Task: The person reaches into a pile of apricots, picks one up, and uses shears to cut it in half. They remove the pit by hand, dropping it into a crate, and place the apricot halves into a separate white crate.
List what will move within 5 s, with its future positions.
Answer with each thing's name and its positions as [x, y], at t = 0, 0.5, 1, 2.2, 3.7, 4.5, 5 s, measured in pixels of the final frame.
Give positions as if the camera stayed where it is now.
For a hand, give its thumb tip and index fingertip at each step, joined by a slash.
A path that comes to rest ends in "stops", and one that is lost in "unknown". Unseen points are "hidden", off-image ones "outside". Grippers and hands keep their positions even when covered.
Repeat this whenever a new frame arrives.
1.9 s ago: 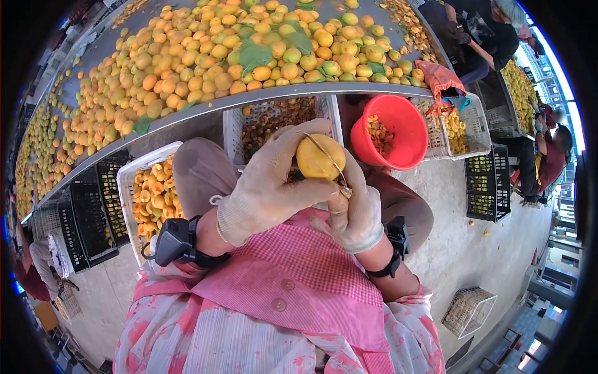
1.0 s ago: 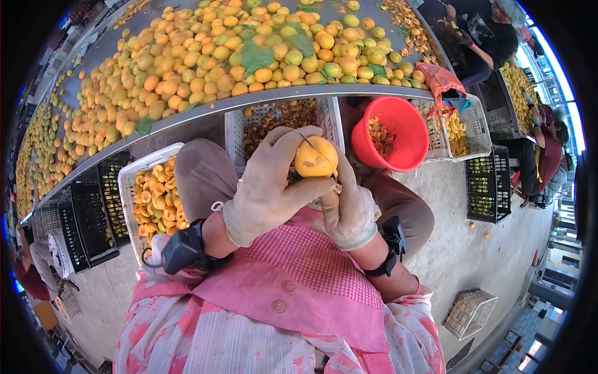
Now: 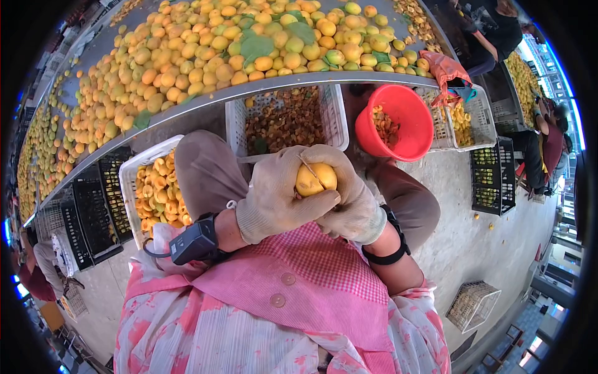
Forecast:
red-handled curved cutting tool: [327, 192] [326, 198] [345, 167] [335, 178] [404, 149] [390, 130] [393, 133]
yellow-orange apricot: [316, 180] [309, 183] [337, 147] [319, 151] [327, 159] [329, 175] [318, 153]
left hand: [331, 196]/[316, 159] [318, 195]/[313, 166] [191, 146]/[180, 129] [325, 156]/[331, 145] [344, 172]/[332, 149] [342, 196]/[339, 164] [311, 172]/[326, 153]
right hand: [312, 215]/[304, 153] [303, 213]/[299, 160] [331, 173]/[330, 121] [328, 178]/[326, 145] [380, 120]/[370, 144] [392, 107]/[385, 131] [374, 120]/[360, 120]

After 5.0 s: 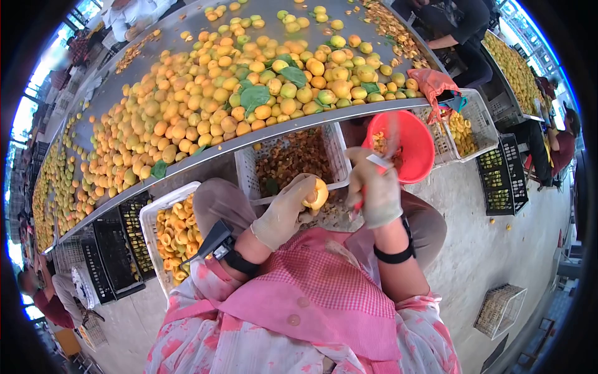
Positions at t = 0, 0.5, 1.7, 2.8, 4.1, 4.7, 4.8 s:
red-handled curved cutting tool: [379, 166] [344, 177] [291, 178] [327, 175] [377, 165] [358, 180] [359, 181]
yellow-orange apricot: [317, 194] [315, 181] hidden hidden hidden hidden hidden
yellow apricot: hidden hidden hidden hidden [342, 118] [322, 161] [326, 163]
left hand: [313, 211]/[323, 193] [316, 201]/[320, 193] [190, 219]/[186, 220] [182, 192]/[179, 190] [332, 116]/[346, 106] [314, 159]/[331, 144] [320, 165]/[336, 146]
right hand: [361, 159]/[349, 160] [323, 177]/[321, 175] [276, 188]/[276, 168] [314, 172]/[311, 170] [380, 163]/[364, 156] [361, 180]/[355, 150] [360, 182]/[356, 152]

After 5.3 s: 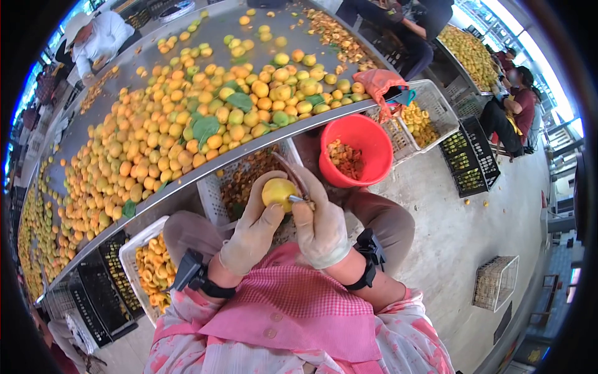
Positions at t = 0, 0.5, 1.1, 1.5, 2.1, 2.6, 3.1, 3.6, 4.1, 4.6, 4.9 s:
red-handled curved cutting tool: [306, 199] [301, 198] [299, 197] [295, 208] [295, 214] [301, 215] [298, 220] [298, 223] [299, 222] [298, 226] [300, 229]
yellow apricot: [279, 194] [278, 194] [275, 186] [259, 186] [270, 197] [281, 197] [278, 200] [275, 204] [274, 204] [269, 207] [273, 209]
left hand: [276, 203]/[283, 177] [275, 203]/[280, 179] [281, 197]/[279, 169] [248, 186]/[265, 162] [265, 206]/[276, 178] [278, 208]/[284, 183] [282, 214]/[282, 182] [284, 222]/[275, 184] [286, 222]/[267, 178] [280, 230]/[266, 189] [283, 235]/[271, 190]
right hand: [294, 203]/[301, 167] [291, 201]/[298, 167] [310, 176]/[315, 222] [290, 209]/[290, 177] [285, 221]/[295, 181] [286, 221]/[303, 175] [281, 226]/[299, 178] [280, 228]/[294, 181] [277, 227]/[290, 179] [280, 233]/[286, 180] [279, 239]/[287, 182]

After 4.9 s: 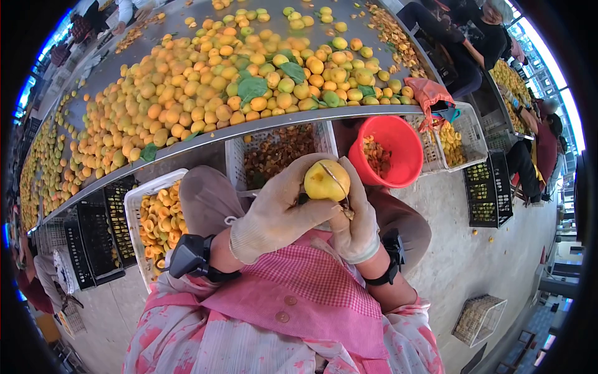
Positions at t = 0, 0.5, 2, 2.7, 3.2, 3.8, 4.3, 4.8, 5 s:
red-handled curved cutting tool: [348, 209] [347, 215] [324, 212] [315, 222] [321, 222] [317, 211] [298, 199] [307, 199] [309, 198]
yellow apricot: [327, 182] [330, 190] [311, 186] [303, 204] [305, 206] [304, 194] [290, 181] [299, 181] [286, 171]
left hand: [334, 211]/[330, 162] [333, 220]/[332, 160] [322, 206]/[311, 165] [320, 219]/[308, 190] [314, 222]/[312, 195] [301, 196]/[307, 186] [290, 180]/[291, 179] [300, 186]/[301, 180] [288, 176]/[287, 168]
right hand: [325, 215]/[345, 160] [324, 219]/[342, 164] [307, 205]/[323, 156] [298, 229]/[293, 184] [297, 234]/[295, 184] [297, 219]/[298, 177] [281, 200]/[283, 168] [290, 201]/[292, 166] [300, 199]/[301, 159]

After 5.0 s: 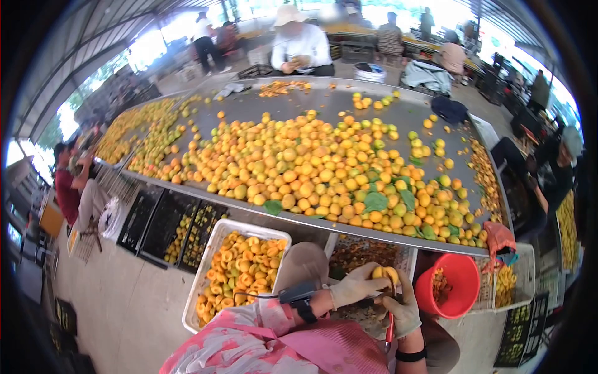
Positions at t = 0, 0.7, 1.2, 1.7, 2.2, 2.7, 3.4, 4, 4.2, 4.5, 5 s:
red-handled curved cutting tool: [392, 301] [405, 306] [392, 303] [391, 304] [396, 304] [397, 307] [396, 300] [380, 298] [369, 301] [363, 299] [423, 289]
yellow apricot: [385, 277] [392, 295] [379, 291] [382, 292] [388, 294] [382, 284] [384, 291] [251, 245] [256, 242] [266, 236] [289, 223]
left hand: [386, 281]/[385, 275] [388, 310]/[403, 282] [386, 301]/[389, 278] [387, 294]/[389, 276] [395, 297]/[395, 280] [374, 276]/[377, 267] [385, 300]/[388, 282] [264, 246]/[259, 244] [262, 256]/[255, 256] [253, 264]/[254, 265] [295, 230]/[295, 219]
right hand: [388, 300]/[398, 273] [400, 289]/[391, 285] [394, 286]/[383, 286] [390, 287]/[383, 289] [396, 284]/[386, 286] [395, 287]/[387, 284] [399, 278]/[394, 272] [387, 276]/[374, 273] [373, 284]/[358, 281] [365, 299]/[350, 292] [426, 279]/[413, 288]

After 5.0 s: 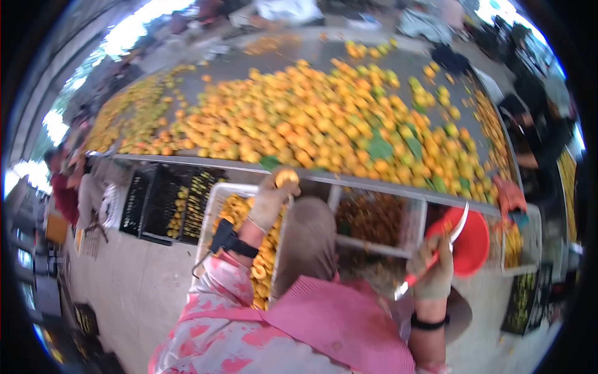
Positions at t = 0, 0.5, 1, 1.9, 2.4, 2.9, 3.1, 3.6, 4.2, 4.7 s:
red-handled curved cutting tool: [441, 249] [494, 266] [445, 244] [428, 242] [420, 243] [418, 242] [417, 245] [468, 254] [482, 282] [482, 251]
yellow apricot: [286, 179] [414, 237] [422, 239] [407, 233] [393, 239] [275, 203] [251, 206] hidden hidden hidden
apricot half with pit: hidden hidden hidden hidden hidden hidden hidden [375, 222] [419, 256] [413, 264]
left hand: [294, 186]/[292, 173] [423, 253]/[422, 239] [419, 242]/[427, 230] [402, 233]/[410, 225] [401, 238]/[406, 238] [284, 205]/[282, 201] [263, 209]/[258, 203] [383, 235]/[386, 220] [430, 276]/[428, 259] [418, 285]/[421, 265]
right hand: [444, 238]/[430, 247] [495, 244]/[480, 262] [441, 229]/[433, 233] [415, 242]/[415, 231] [408, 244]/[408, 229] [413, 233]/[405, 227] [411, 233]/[401, 233] [473, 233]/[459, 237] [472, 254]/[476, 237] [481, 236]/[474, 223]

